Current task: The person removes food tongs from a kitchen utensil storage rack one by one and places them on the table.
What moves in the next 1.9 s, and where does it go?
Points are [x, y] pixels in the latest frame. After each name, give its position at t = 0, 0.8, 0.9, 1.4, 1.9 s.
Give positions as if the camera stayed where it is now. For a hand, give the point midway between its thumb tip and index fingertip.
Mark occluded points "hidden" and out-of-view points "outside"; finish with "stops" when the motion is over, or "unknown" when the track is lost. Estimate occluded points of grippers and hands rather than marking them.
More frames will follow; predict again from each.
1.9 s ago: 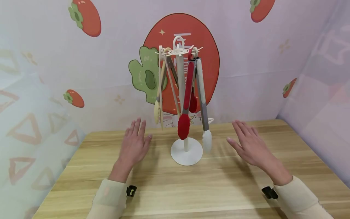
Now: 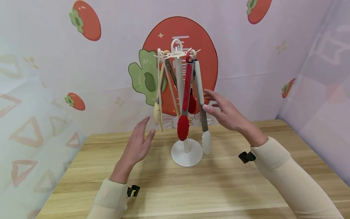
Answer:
left hand: [148, 123] [146, 119] [146, 119] [146, 116] [147, 113]
right hand: [201, 99] [196, 94] [196, 93] [193, 91] [191, 92]

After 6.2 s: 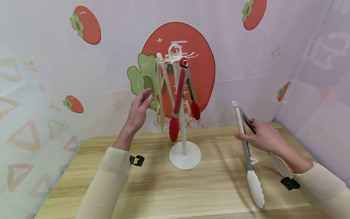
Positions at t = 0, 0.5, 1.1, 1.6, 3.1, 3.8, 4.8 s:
steel tongs with white tips: [247, 151] [250, 156] [253, 164] [254, 170] stops
left hand: [148, 93] [150, 92] [152, 88] [154, 85] [154, 79] [156, 81] [157, 81]
right hand: [241, 131] [244, 134] [249, 142] [248, 151] [253, 156] stops

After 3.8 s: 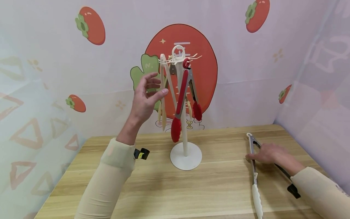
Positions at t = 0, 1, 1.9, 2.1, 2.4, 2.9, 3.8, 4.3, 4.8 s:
left hand: [159, 82] [160, 82] [165, 79] stops
right hand: [254, 157] [254, 159] [253, 159] [253, 157] [252, 155] [251, 156] [251, 148] [247, 147] [244, 147]

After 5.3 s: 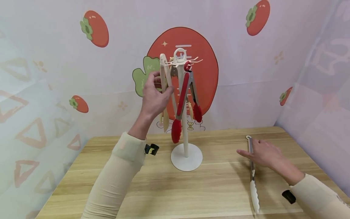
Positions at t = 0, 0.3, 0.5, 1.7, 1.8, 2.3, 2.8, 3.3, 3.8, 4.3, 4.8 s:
cream plastic tongs: [166, 94] [164, 93] [163, 93] [153, 101] [152, 103] [146, 113] [142, 123] [139, 131] [135, 140] [130, 147] [125, 152]
left hand: [166, 79] [164, 78] [162, 78] [151, 86] [150, 88] [143, 99] [138, 107] [136, 113] [131, 122] [126, 128] [122, 132]
right hand: [244, 149] [244, 148] [244, 149] [242, 148] [242, 148] [238, 147] [231, 146] [223, 143] [220, 141] [215, 136] [210, 133]

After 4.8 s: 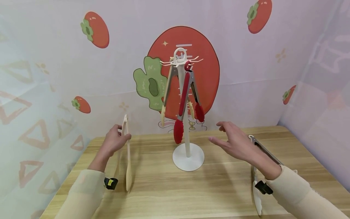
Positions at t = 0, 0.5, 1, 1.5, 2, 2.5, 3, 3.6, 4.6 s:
cream plastic tongs: [127, 152] [125, 156] [123, 163] [122, 167] [121, 171] [120, 174] [120, 176] stops
left hand: [124, 133] [122, 136] [121, 142] [121, 148] [121, 152] [121, 156] [121, 160] [120, 162] [120, 164]
right hand: [211, 132] [209, 126] [204, 120] [200, 116] [201, 113] [200, 111] [197, 108] [194, 105] [192, 100]

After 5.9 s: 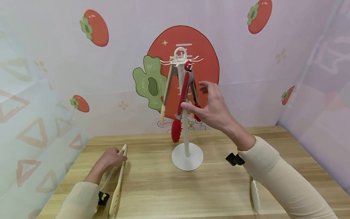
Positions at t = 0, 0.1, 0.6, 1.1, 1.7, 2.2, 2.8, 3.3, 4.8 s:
red silicone tongs: [184, 100] [184, 100] [184, 100] [185, 100] [186, 99] [190, 101] [195, 100] [205, 114] [216, 155]
left hand: [119, 157] [119, 155] [123, 153] [125, 150] [126, 149] [124, 148] [127, 148] [128, 146] [145, 129]
right hand: [189, 94] [189, 94] [186, 95] [182, 94] [182, 93] [185, 93] [191, 91] [200, 106] [212, 146]

